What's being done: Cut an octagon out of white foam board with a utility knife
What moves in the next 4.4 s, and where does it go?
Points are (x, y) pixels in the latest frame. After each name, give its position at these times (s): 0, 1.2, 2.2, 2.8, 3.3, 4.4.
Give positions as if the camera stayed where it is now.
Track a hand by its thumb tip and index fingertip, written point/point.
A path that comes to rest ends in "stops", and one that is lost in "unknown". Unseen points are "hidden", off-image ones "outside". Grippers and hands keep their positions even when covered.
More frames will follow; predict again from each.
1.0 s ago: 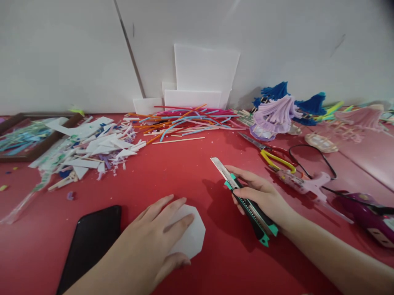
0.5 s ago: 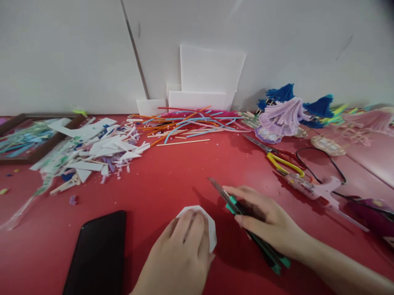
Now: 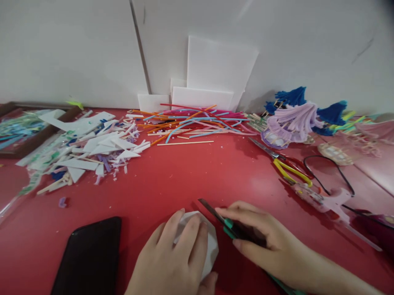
white foam board octagon: (196, 244) (197, 230) stops
green and black utility knife: (247, 244) (242, 238) (244, 239) (245, 243) (242, 242) (262, 269)
left hand: (206, 264)/(205, 226) (206, 247)/(209, 217) (206, 247)/(212, 217) (207, 248)/(212, 219) (206, 251)/(212, 221) (210, 249)/(213, 219)
right hand: (237, 238)/(210, 211) (238, 242)/(208, 212) (239, 242)/(206, 214) (242, 245)/(206, 218) (240, 245)/(204, 214) (259, 271)/(219, 231)

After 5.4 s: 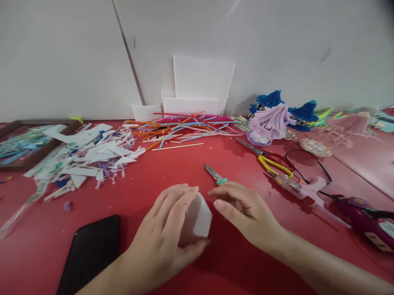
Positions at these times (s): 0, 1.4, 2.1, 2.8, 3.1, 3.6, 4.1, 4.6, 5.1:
white foam board octagon: (194, 216) (175, 258) (188, 201) (198, 187) (196, 188) (203, 203) (202, 188) (202, 189) (199, 187)
left hand: (200, 230)/(198, 195) (170, 274)/(202, 222) (180, 191)/(176, 173) (179, 191)/(169, 166) (184, 194)/(174, 168) (190, 201)/(186, 178) (185, 194)/(176, 174) (195, 216)/(175, 172) (188, 210)/(172, 171)
right hand: (213, 201)/(208, 197) (114, 153)/(115, 147) (208, 202)/(203, 188) (213, 202)/(212, 209) (220, 192)/(214, 203) (222, 191)/(219, 168) (217, 193)/(218, 171) (222, 206)/(218, 169) (223, 207)/(223, 168)

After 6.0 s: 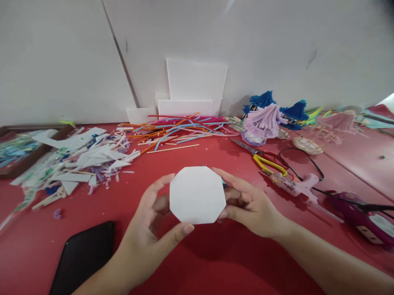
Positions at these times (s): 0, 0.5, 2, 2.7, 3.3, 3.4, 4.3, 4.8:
white foam board octagon: (198, 195) (186, 205) (186, 205) (188, 204) (192, 206) stops
green and black utility knife: (227, 187) (229, 193) (237, 170) stops
short wooden stick: hidden hidden (200, 172) (209, 178) (203, 186) stops
left hand: (189, 219)/(173, 179) (177, 222)/(168, 183) (214, 274)/(227, 256) (197, 227)/(193, 188) (191, 224)/(197, 201) stops
right hand: (217, 214)/(208, 170) (219, 192)/(211, 172) (201, 170)/(202, 170) (210, 174)/(212, 172) (206, 187)/(203, 187) stops

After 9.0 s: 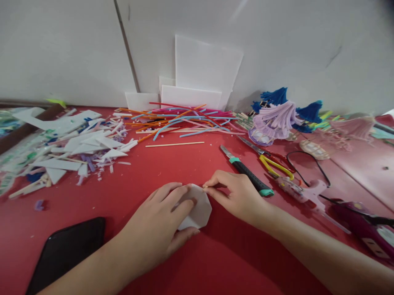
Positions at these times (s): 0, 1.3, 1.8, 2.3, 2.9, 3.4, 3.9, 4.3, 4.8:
white foam board octagon: (192, 206) (191, 207) (192, 208) (190, 206) (188, 206) (187, 202) (187, 207) (183, 212) (180, 196)
short wooden stick: (206, 188) (187, 221) (184, 220) (184, 208) (185, 193) (184, 195) (210, 180) (212, 180) (202, 193)
left hand: (192, 227)/(196, 204) (193, 230)/(196, 204) (190, 224)/(195, 197) (179, 214)/(183, 218) (172, 201)/(175, 203) (173, 198)/(178, 206) (202, 234)/(195, 185) (182, 230)/(197, 190) (184, 213)/(187, 185)

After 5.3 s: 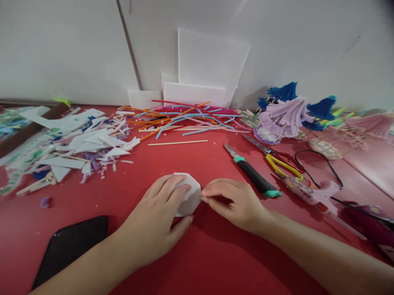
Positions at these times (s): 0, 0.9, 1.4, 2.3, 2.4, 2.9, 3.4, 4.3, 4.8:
short wooden stick: (203, 195) (199, 194) (216, 176) (208, 181) (207, 180) (205, 182) (204, 185) (203, 196) (203, 197)
left hand: (185, 212)/(194, 189) (182, 213)/(193, 189) (192, 217)/(191, 187) (191, 215)/(190, 190) (190, 213)/(189, 190) (189, 213)/(190, 192) (192, 213)/(193, 188) (188, 214)/(195, 189) (187, 215)/(195, 190)
right hand: (207, 197)/(201, 200) (203, 198)/(198, 202) (217, 178)/(217, 176) (210, 181)/(207, 181) (209, 181)/(206, 181) (209, 182)/(204, 183) (207, 186)/(203, 187) (207, 196)/(203, 198) (207, 199)/(203, 201)

